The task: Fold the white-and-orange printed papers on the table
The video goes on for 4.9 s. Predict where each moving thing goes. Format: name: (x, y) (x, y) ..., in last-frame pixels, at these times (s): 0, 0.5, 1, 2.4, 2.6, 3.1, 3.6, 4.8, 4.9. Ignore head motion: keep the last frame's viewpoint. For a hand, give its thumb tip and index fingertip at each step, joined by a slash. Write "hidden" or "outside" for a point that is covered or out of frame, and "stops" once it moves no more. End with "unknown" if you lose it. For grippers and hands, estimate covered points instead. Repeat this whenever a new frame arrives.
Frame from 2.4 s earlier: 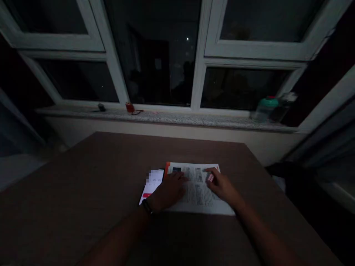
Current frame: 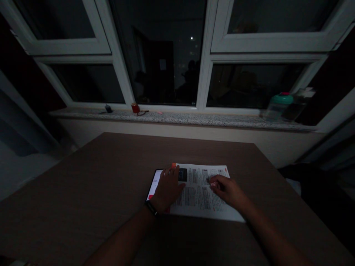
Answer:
small pink paper cutter: (213, 184) (213, 185) (213, 185) hidden hidden hidden (209, 183) (200, 181) (200, 181)
left hand: (183, 183)/(180, 168) (181, 178)/(182, 164) (185, 175)/(188, 169) (204, 213)/(205, 212) (198, 195)/(205, 193) (182, 185)/(179, 167) (181, 178)/(182, 159) (198, 199)/(203, 192) (195, 193)/(199, 189)
right hand: (213, 186)/(211, 186) (213, 187)/(210, 185) (214, 185)/(211, 185) (205, 192)/(200, 189) (204, 192)/(202, 192) (205, 192)/(201, 190) (210, 185)/(206, 184) (203, 195)/(199, 177) (204, 195)/(199, 177)

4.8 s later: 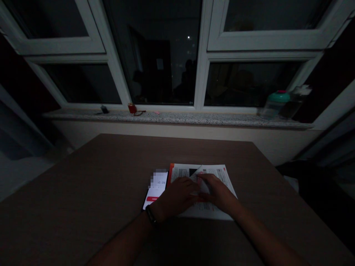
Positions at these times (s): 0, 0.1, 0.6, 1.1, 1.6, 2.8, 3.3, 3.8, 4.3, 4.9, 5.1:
white-and-orange printed sheet: (204, 189) (204, 189) (201, 192) (202, 193) (202, 194) (201, 196) (201, 197) (202, 199) (204, 201) (209, 202) (209, 203)
small pink paper cutter: (199, 181) (199, 181) (202, 182) (205, 181) (203, 180) (195, 181) (195, 182) (197, 182) (200, 184) (205, 187) (203, 175)
left hand: (198, 199)/(203, 191) (195, 193)/(198, 189) (189, 189)/(192, 182) (190, 192)/(192, 179) (193, 197)/(194, 181) (184, 188)/(194, 184) (184, 189)/(193, 182) (183, 190)/(193, 182) (181, 189)/(191, 181) (195, 199)/(194, 182) (195, 198)/(194, 182)
right hand: (203, 194)/(198, 176) (204, 194)/(198, 176) (208, 196)/(201, 177) (212, 198)/(204, 176) (206, 190)/(202, 174) (203, 203)/(196, 175) (204, 204)/(196, 175) (207, 207)/(198, 175) (213, 210)/(201, 178) (217, 211)/(204, 181) (208, 187)/(204, 171)

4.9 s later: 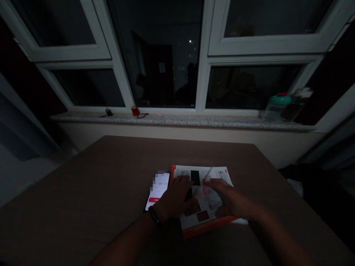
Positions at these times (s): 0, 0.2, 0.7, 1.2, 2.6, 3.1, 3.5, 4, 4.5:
white-and-orange printed sheet: (211, 204) (211, 205) (209, 207) (210, 209) (221, 214) (225, 215) (234, 218) (234, 218) (241, 219)
small pink paper cutter: (206, 189) (205, 177) (196, 172) (197, 173) (209, 176) (209, 172) (213, 176) (210, 173) (213, 173)
left hand: (196, 201)/(195, 183) (196, 200)/(196, 184) (195, 196)/(196, 184) (191, 194)/(195, 180) stops
right hand: (219, 213)/(205, 183) (209, 189)/(205, 172) (202, 186)/(197, 168) (203, 188)/(197, 170) (213, 189)/(208, 173) (208, 184)/(206, 169) (216, 191)/(213, 174) (211, 184)/(209, 169) (212, 185)/(212, 169)

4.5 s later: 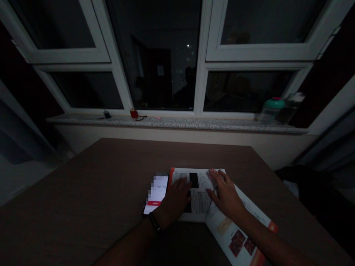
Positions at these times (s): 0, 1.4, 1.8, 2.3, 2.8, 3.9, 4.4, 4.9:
white-and-orange printed sheet: (239, 222) (250, 220) (256, 221) (262, 219) (261, 217) (281, 216) (283, 213) (280, 211)
small pink paper cutter: (212, 175) (218, 173) (222, 177) (225, 179) (226, 174) (240, 181) (238, 180) (236, 181)
right hand: (211, 188)/(210, 172) (215, 187)/(216, 170) (222, 192)/(222, 174) (230, 196)/(225, 178) (224, 179)/(227, 170) (238, 192)/(238, 176) (240, 194)/(236, 177) (236, 192)/(234, 179)

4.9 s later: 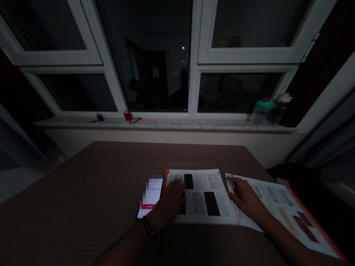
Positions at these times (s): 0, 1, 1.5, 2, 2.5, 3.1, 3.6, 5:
white-and-orange printed sheet: (273, 209) (270, 204) (242, 192) (222, 185) (213, 180) (204, 177) stops
small pink paper cutter: (231, 181) (237, 182) (210, 179) (189, 179) (201, 183) (199, 190) (197, 199) (197, 196)
left hand: (184, 198)/(187, 185) (183, 199)/(187, 185) (184, 199)/(187, 185) (196, 213)/(205, 205) (193, 210)/(202, 201) (187, 205)/(196, 194) stops
right hand: (231, 192)/(229, 179) (235, 184)/(232, 177) (209, 183)/(206, 175) (189, 180)/(187, 176) (201, 186)/(201, 182) (202, 193)/(197, 189) (199, 204)/(196, 204) (202, 199)/(202, 198)

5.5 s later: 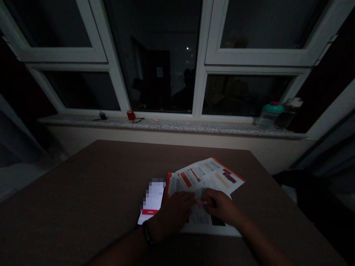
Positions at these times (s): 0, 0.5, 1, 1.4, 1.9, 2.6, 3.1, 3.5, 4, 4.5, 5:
white-and-orange printed sheet: (209, 183) (209, 184) (209, 183) (209, 183) (210, 183) (209, 183) (209, 184) (206, 183) (198, 188) (195, 189) (191, 197)
small pink paper cutter: (200, 202) (201, 203) (200, 202) (202, 201) (202, 203) (201, 209) (202, 206) (208, 195) (202, 204) (204, 203) (208, 198)
left hand: (188, 211)/(199, 202) (188, 211)/(199, 202) (188, 212)/(198, 202) (188, 212)/(199, 201) (187, 210)/(198, 201) (187, 209)/(198, 203) (187, 210)/(198, 202) (189, 211)/(198, 207) (190, 213)/(198, 199) (192, 216)/(195, 197) (193, 215)/(197, 210)
right hand: (205, 205)/(206, 206) (205, 206)/(206, 205) (205, 205)/(206, 205) (204, 204)/(204, 201) (207, 207)/(205, 206) (205, 214)/(206, 214) (206, 209)/(206, 209) (209, 197)/(209, 198) (204, 208)/(205, 208) (205, 207)/(207, 208) (209, 199)/(207, 198)

